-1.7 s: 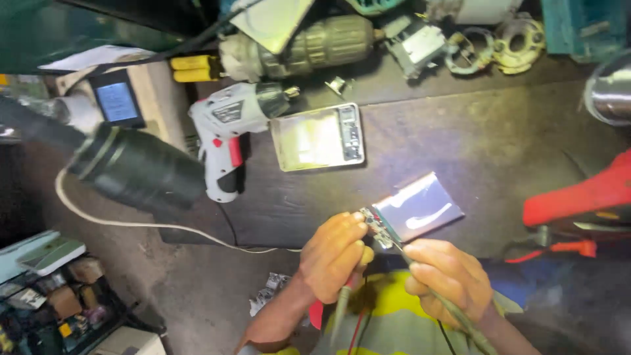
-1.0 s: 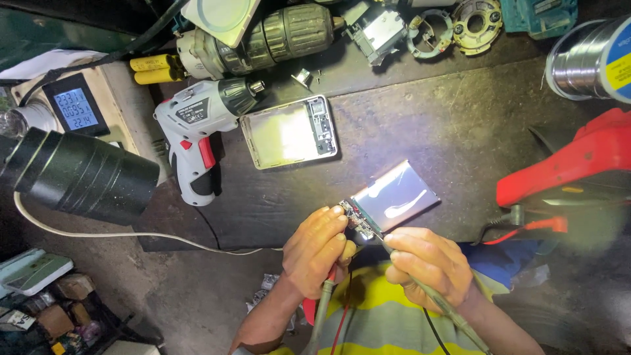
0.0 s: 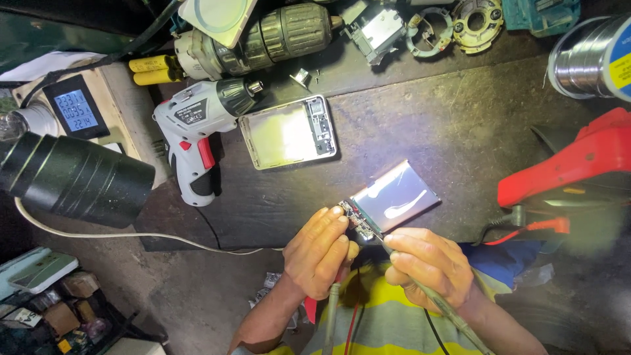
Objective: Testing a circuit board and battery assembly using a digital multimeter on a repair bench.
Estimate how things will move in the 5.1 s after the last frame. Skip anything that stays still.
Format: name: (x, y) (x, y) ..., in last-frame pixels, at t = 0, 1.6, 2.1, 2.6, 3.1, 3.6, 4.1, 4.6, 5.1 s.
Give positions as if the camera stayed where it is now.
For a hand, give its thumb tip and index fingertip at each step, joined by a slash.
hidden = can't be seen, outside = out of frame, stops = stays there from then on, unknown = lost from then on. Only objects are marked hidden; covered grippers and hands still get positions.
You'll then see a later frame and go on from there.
red multimeter test probe: (335, 288) hidden hidden hidden hidden hidden (343, 294) (350, 287) (354, 292)
black multimeter test probe: (426, 289) (398, 241) hidden hidden hidden hidden (418, 281) (441, 303) (440, 300)
left hand: (355, 249)/(343, 239) (355, 260)/(343, 252) (364, 256)/(347, 249) (359, 243)/(353, 244) (356, 242)/(354, 241) (359, 240)/(358, 240) (361, 256)/(351, 246) (365, 249)/(356, 242) (369, 249)/(363, 244)
right hand: (392, 275)/(397, 256) (412, 249)/(401, 237) unknown

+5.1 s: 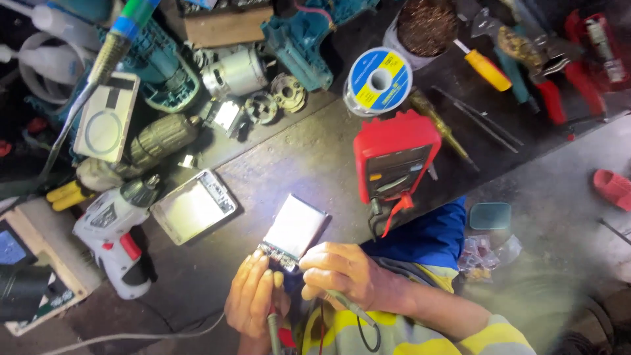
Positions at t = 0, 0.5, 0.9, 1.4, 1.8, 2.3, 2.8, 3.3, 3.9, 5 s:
red multimeter test probe: (272, 319) (272, 321) (272, 320) (274, 321) (271, 320) (271, 321) (273, 321) (272, 321) (259, 327) (259, 326)

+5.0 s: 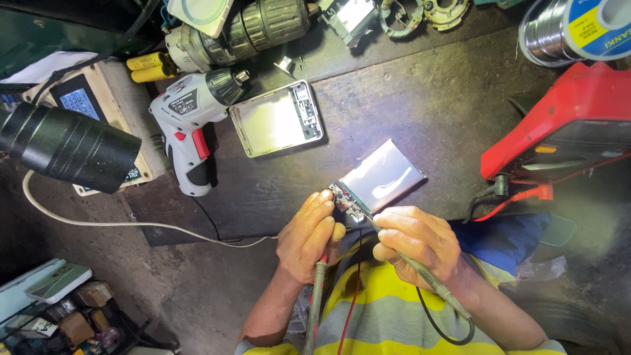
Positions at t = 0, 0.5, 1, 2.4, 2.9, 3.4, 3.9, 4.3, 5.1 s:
right hand: (372, 253)/(375, 236) (371, 252)/(375, 235) (371, 252)/(375, 235) (380, 249)/(389, 234) (382, 250)/(391, 235) (376, 250)/(377, 237) (373, 250)/(377, 235) (373, 252)/(377, 235) (385, 251)/(395, 237)

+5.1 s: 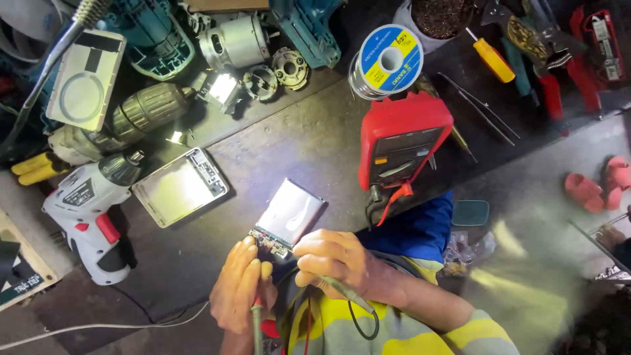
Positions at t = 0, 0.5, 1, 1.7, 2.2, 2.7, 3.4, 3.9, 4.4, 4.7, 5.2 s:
red multimeter test probe: (256, 312) (257, 311) (250, 313) (261, 308) (268, 306) (271, 305) (271, 305) (262, 311) (271, 307) stops
left hand: (266, 270)/(259, 264) (268, 270)/(258, 263) (266, 265)/(257, 258) (272, 263)/(260, 258) (274, 261)/(264, 259) (275, 265)/(265, 262) (277, 262)/(269, 257) (274, 268)/(262, 260) (281, 262)/(268, 260) stops

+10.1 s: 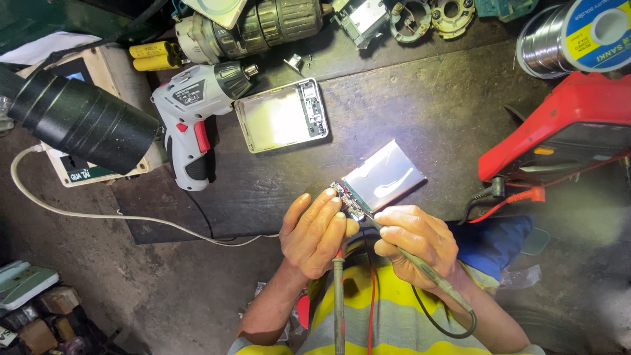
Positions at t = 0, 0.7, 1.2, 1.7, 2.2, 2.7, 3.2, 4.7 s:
red multimeter test probe: (338, 263) (338, 264) (339, 264) (338, 263) (338, 263) (339, 265) (341, 263) (286, 229)
left hand: (356, 225)/(347, 219) (354, 226)/(348, 218) (355, 226)/(347, 218) (353, 227)/(347, 219) (354, 225)/(346, 218) (353, 228)/(346, 221) (356, 227)/(348, 221) (333, 194)/(332, 188)

